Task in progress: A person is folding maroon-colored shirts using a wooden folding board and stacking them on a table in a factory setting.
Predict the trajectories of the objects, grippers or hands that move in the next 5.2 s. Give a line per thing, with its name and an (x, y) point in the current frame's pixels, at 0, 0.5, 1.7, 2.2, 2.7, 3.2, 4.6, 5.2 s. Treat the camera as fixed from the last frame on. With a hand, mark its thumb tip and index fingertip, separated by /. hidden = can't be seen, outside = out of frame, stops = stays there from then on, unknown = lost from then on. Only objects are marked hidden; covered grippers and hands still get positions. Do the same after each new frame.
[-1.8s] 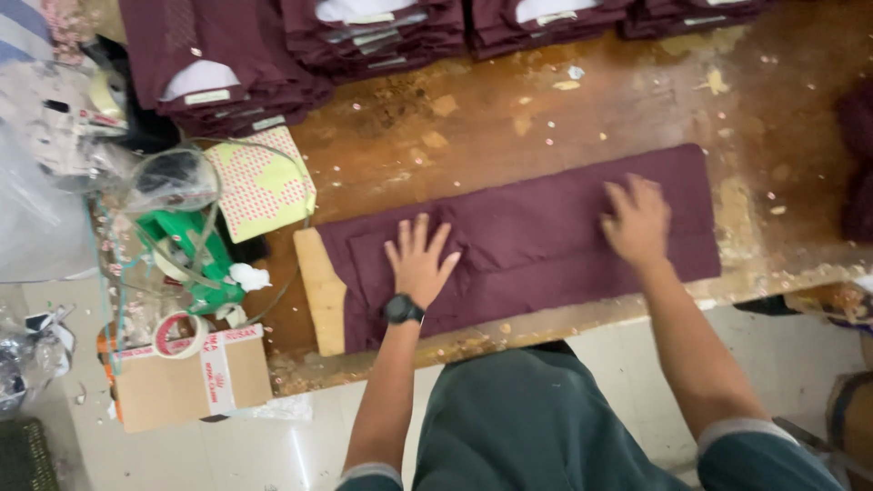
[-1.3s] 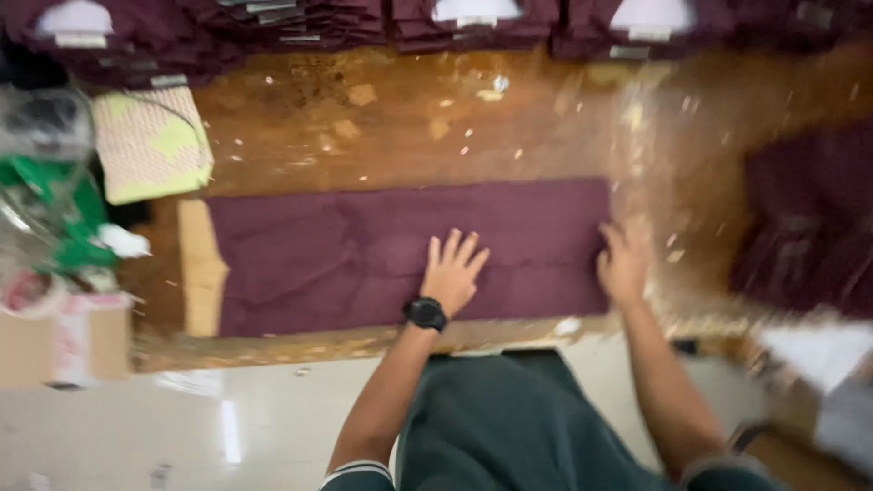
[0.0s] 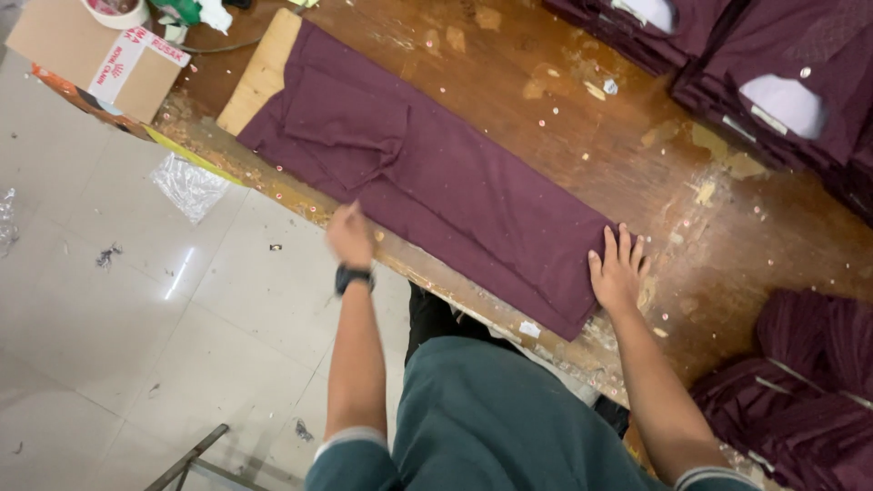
wooden folding board: (262, 72) (262, 72) (262, 72) (262, 72) (248, 65) (374, 176) (542, 174) (556, 153)
maroon shirt: (430, 184) (430, 184) (388, 161) (299, 104) (295, 101) (306, 100) (349, 115) (345, 107)
left hand: (354, 212)/(355, 212) (452, 274)/(455, 265) (482, 284)/(450, 236) (268, 126)/(275, 127) (231, 123)/(227, 132) (277, 194)/(280, 182) (311, 159)/(305, 167) (310, 128)/(304, 109)
right hand: (594, 252)/(609, 228) (596, 250)/(613, 226) (510, 231)/(502, 224) (254, 73)/(266, 74) (300, 43)/(320, 25) (404, 83)/(394, 85) (591, 220)/(590, 227) (385, 96)/(395, 91)

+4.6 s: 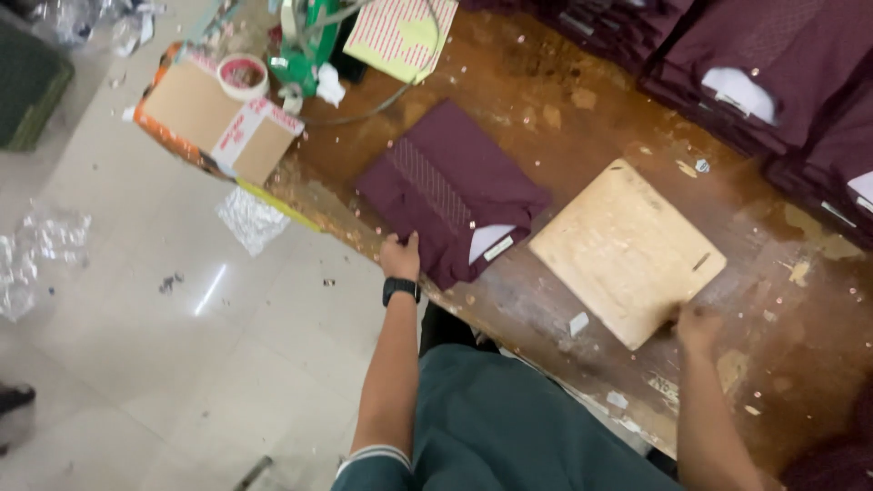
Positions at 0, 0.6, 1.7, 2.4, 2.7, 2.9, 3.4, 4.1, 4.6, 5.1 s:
wooden folding board: (628, 252) (654, 237) stops
maroon shirt: (450, 194) (436, 218) (850, 160) stops
maroon shirt: hidden hidden hidden outside outside outside outside (372, 459) (623, 461) (595, 225)
left hand: (413, 234)/(403, 239) (425, 212)/(416, 193) (860, 173)/(867, 139) (428, 449)/(411, 429) outside outside outside outside (435, 466)/(438, 449) (416, 252)/(419, 262)
right hand: (680, 302)/(678, 308) (490, 181)/(496, 175) outside (437, 419)/(418, 404) outside outside outside (516, 482)/(517, 448) unknown

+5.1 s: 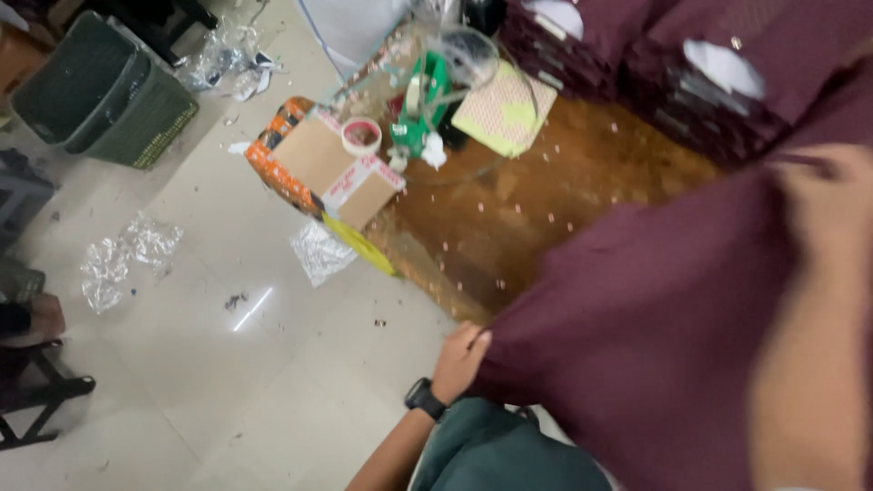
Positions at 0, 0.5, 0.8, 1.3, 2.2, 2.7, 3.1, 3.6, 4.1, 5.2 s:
wooden folding board: (741, 347) (741, 347) (741, 347) (821, 359) (724, 309) (722, 343) (531, 235) (466, 198) stops
maroon shirt: (668, 334) (606, 255) (620, 272) (624, 281) (606, 262) (629, 290) (629, 290) (629, 290) (618, 315) (657, 271)
left hand: (486, 333)/(486, 342) (507, 212)/(508, 192) (553, 198)/(553, 171) (654, 318)/(664, 289) (486, 215)/(487, 193) (514, 208)/(520, 185) (451, 195)/(453, 190) (428, 206)/(423, 192) (419, 332)/(424, 320) (587, 227)/(588, 218)
right hand: (731, 148)/(745, 133) (661, 300)/(688, 292) (681, 304)/(713, 291) (794, 400)/(793, 397) (798, 364)/(788, 374) (768, 407)/(760, 414) (584, 284)/(580, 287) (653, 475)/outside (636, 485)/(631, 455) (808, 416)/(850, 435)

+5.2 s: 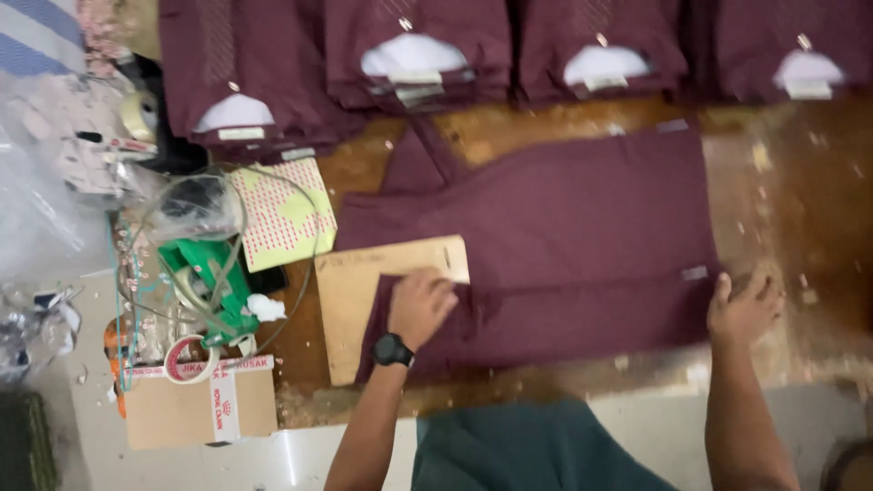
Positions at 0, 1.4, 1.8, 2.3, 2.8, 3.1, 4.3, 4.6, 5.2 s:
wooden folding board: (375, 286) (375, 286) (375, 286) (375, 286) (375, 286) (375, 286) (375, 286) (341, 314) (499, 378)
maroon shirt: (532, 252) (529, 311) (529, 321) (540, 324) (529, 298) (522, 304) (410, 337) (405, 328) (415, 335)
left hand: (449, 294)/(443, 279) (404, 312)/(402, 299) (379, 343)/(359, 324) (502, 353)/(485, 328) (708, 368)/(711, 340) (687, 350)/(672, 339) (372, 396)/(376, 392) (347, 398)/(349, 396) (455, 430)/(448, 421)
right hand: (721, 275)/(756, 264) (473, 283)/(477, 263) (476, 340)/(474, 331) (629, 275)/(632, 256) (704, 246)/(717, 228) (678, 241)/(677, 227) (332, 331)/(326, 324) (370, 278)/(371, 255) (505, 315)/(492, 315)

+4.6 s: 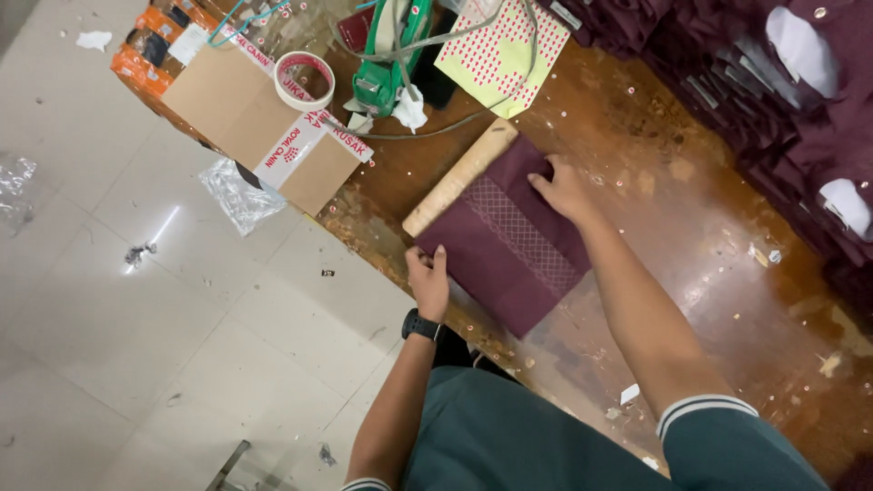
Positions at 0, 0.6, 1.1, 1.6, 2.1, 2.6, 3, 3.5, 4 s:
wooden folding board: (461, 177) (551, 347) (560, 334) (712, 340) (708, 323) stops
maroon shirt: (511, 239) (515, 251) (517, 248) (507, 239) (534, 235) outside outside stops
left hand: (435, 248)/(423, 247) (481, 351)/(488, 340) (492, 347)/(484, 347) (485, 320)/(474, 322) (530, 274)/(526, 228) outside (666, 61)/(659, 42) (453, 419)/(449, 397) outside
right hand: (532, 173)/(544, 156) (620, 303)/(611, 294) (589, 369)/(587, 367) (694, 341)/(697, 347) (590, 240)/(584, 229) outside (754, 217)/(768, 214) (462, 397)/(452, 379) outside

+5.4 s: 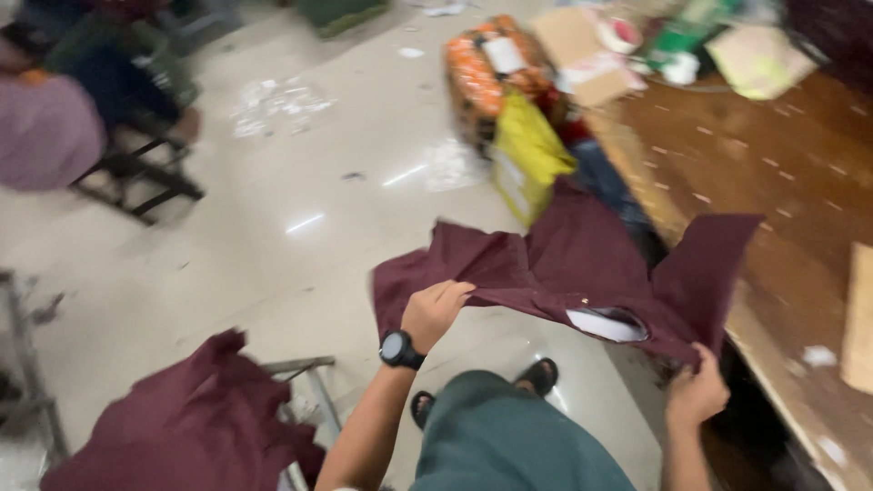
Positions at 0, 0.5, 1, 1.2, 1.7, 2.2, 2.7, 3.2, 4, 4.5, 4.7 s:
wooden folding board: (859, 321) (859, 321) hidden hidden hidden hidden hidden hidden (734, 169) stops
maroon shirt: (573, 273) (748, 356) (837, 204) (829, 172) (844, 263) (844, 263) (844, 261) (847, 244) (847, 244) (845, 260) outside
left hand: (468, 292)/(471, 289) (722, 304)/(718, 304) (689, 175)/(683, 174) (688, 138)/(691, 123) (801, 165)/(814, 150) outside (869, 295)/outside (756, 170)/(764, 157) (656, 133)/(654, 126) (646, 204)/(644, 200) (738, 158)/(721, 149)

